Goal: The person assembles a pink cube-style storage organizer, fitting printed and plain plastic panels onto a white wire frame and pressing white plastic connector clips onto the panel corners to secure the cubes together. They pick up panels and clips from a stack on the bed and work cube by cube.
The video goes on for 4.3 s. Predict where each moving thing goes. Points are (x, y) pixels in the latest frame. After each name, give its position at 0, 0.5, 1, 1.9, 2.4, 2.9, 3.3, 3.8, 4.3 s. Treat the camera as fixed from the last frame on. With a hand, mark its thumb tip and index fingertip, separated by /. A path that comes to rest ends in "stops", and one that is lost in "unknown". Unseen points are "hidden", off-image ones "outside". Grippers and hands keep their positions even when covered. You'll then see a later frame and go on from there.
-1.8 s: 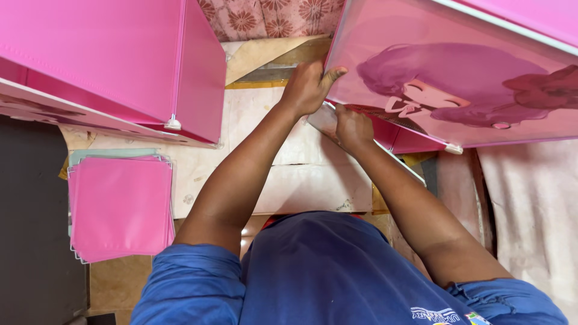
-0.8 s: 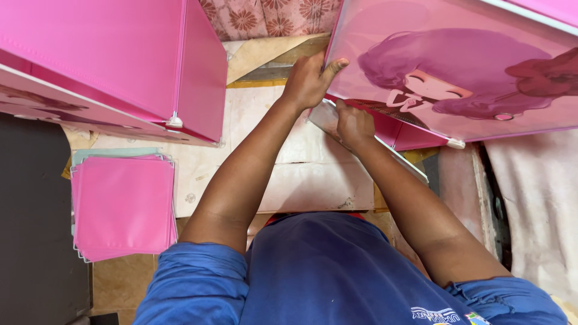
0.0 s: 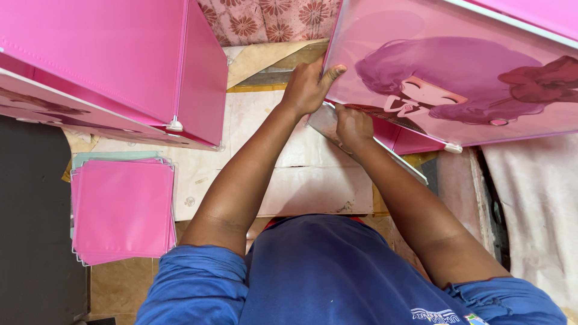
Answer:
pink cube organizer with purple-haired girl door: (443, 79) (450, 83) (445, 81) (465, 67) (474, 77) (462, 73) (460, 81) stops
grey door panel with blonde girl print: (366, 149) (367, 149) (368, 147) (372, 151) (374, 150) (367, 149) (372, 149) (376, 141) (375, 136)
left hand: (346, 67)/(340, 60) (343, 80)/(340, 63) (324, 96)/(325, 73) (402, 11)/outside (416, 12)/outside (331, 119)/(320, 70) (330, 112)/(330, 86) (331, 108)/(327, 94) (344, 104)/(327, 69)
right hand: (341, 119)/(339, 113) (327, 133)/(341, 113) (324, 131)/(337, 114) (327, 130)/(341, 119) (339, 118)/(348, 121) (371, 138)/(369, 133) (356, 152)/(368, 132) (358, 131)/(364, 120) (407, 150)/(432, 140)

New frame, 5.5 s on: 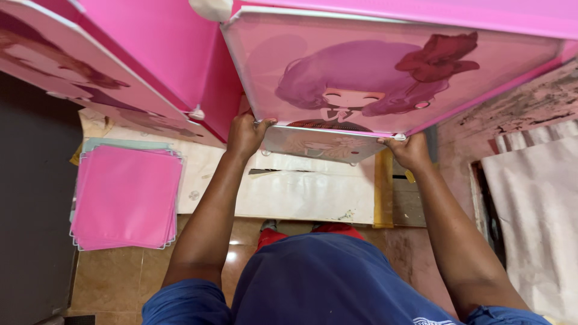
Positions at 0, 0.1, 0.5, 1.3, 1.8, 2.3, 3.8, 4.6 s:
pink cube organizer with purple-haired girl door: (361, 81) (350, 78) (342, 78) (337, 86) stops
grey door panel with blonde girl print: (321, 144) (314, 144) (309, 141) (297, 143) stops
pink cube organizer with brown-haired girl door: (131, 72) (131, 72) (131, 72) (131, 72) (131, 72) (131, 72) (131, 72) (146, 67)
pink door panel with girl in beret print: (72, 63) (72, 63) (72, 63) (72, 63) (72, 63) (72, 63) (72, 63) (122, 51)
left hand: (277, 121)/(258, 128) (269, 121)/(252, 125) (264, 115)/(246, 117) (226, 209)/(197, 174) (185, 271)/(143, 238) (107, 324)/(43, 297) (102, 223)/(44, 190) (92, 98)/(80, 77)
right hand: (380, 138)/(386, 132) (372, 138)/(378, 131) (361, 133)/(379, 123) (308, 214)/(324, 191) (267, 267)/(294, 242) (225, 311)/(255, 297) (179, 192)/(198, 158) (199, 111)/(214, 93)

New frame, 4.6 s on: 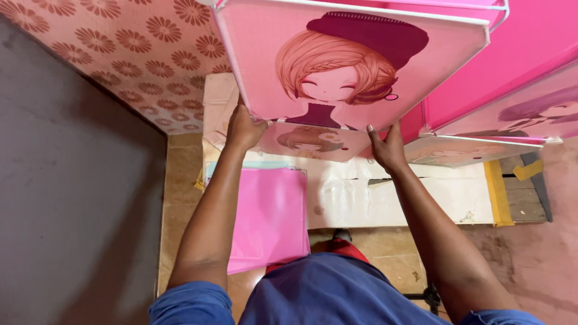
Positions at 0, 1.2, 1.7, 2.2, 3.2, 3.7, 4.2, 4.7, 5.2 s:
pink cube organizer with brown-haired girl door: (330, 90) (376, 55) (381, 45) stops
pink door panel with girl in beret print: (334, 77) (372, 48) (388, 89) (373, 88) (373, 85) (395, 100) (377, 132) (379, 112) (371, 110)
left hand: (270, 122)/(256, 104) (267, 30)/outside (271, 17)/outside (288, 44)/outside (310, 7)/outside (437, 58)/(443, 34) (390, 92)/(407, 53) (378, 43)/outside (251, 15)/outside
right hand: (370, 126)/(384, 109) (326, 20)/outside (294, 22)/(316, 4) (294, 18)/(319, 12) (453, 47)/(485, 16) (504, 74)/(511, 27) (492, 80)/(512, 33) (411, 96)/(413, 39) (271, 24)/outside

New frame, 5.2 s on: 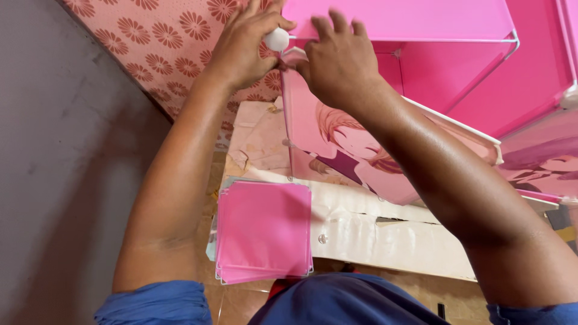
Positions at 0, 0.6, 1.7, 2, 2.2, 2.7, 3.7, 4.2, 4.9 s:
pink door panel with girl in beret print: (370, 144) (366, 138) (360, 134) (364, 136) (364, 140) (375, 152) (364, 180) (361, 186) (356, 185)
left hand: (277, 58)/(288, 24) (306, 78)/(305, 35) (310, 80)/(297, 30) (311, 81)/(288, 25) (311, 81)/(288, 23) (310, 134)/(297, 114) (301, 156)/(283, 133) (307, 160)/(292, 152) (306, 157)/(292, 149)
right hand: (291, 66)/(314, 50) (318, 73)/(339, 70) (314, 71)/(329, 62) (318, 71)/(330, 72) (315, 70)/(330, 69) (348, 85)/(367, 65) (333, 152)/(328, 147) (318, 157)/(323, 154) (316, 155)/(318, 151)

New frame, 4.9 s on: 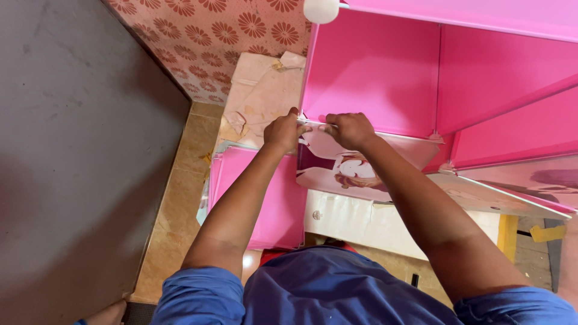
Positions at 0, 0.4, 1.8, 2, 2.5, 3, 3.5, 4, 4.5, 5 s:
pink door panel with girl in beret print: (361, 165) (356, 174) (339, 187) (334, 186) (325, 187) (301, 191) (287, 207) (233, 213) (227, 212) (235, 195)
left hand: (311, 129)/(296, 117) (313, 122)/(306, 125) (307, 112)/(297, 127) (300, 112)/(287, 123) (286, 116)/(277, 130) (266, 107)/(258, 119) (248, 131)/(241, 142) (209, 180)/(204, 183) (200, 181)/(194, 186) (214, 182)/(199, 167)
right hand: (323, 128)/(325, 122) (323, 131)/(329, 128) (323, 120)/(305, 105) (306, 123)/(287, 105) (292, 117)/(279, 106) (286, 112)/(272, 102) (297, 165)/(291, 148) (273, 183)/(277, 162) (277, 200)/(303, 185) (279, 191)/(301, 170)

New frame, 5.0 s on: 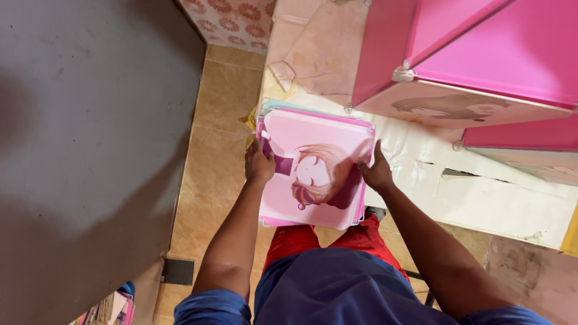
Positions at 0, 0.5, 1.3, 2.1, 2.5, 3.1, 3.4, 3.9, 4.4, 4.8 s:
round white connector clip: outside outside outside hidden hidden hidden hidden (337, 16) (317, 139) (340, 170)
left hand: (275, 149)/(256, 129) (320, 152)/(308, 131) outside outside outside outside outside (390, 46)/(354, 21) (328, 155)/(316, 136) (347, 178)/(344, 169)
right hand: (355, 160)/(382, 133) (393, 162)/(402, 142) outside outside outside outside outside (441, 10)/outside (327, 170)/(320, 150) (350, 190)/(350, 172)

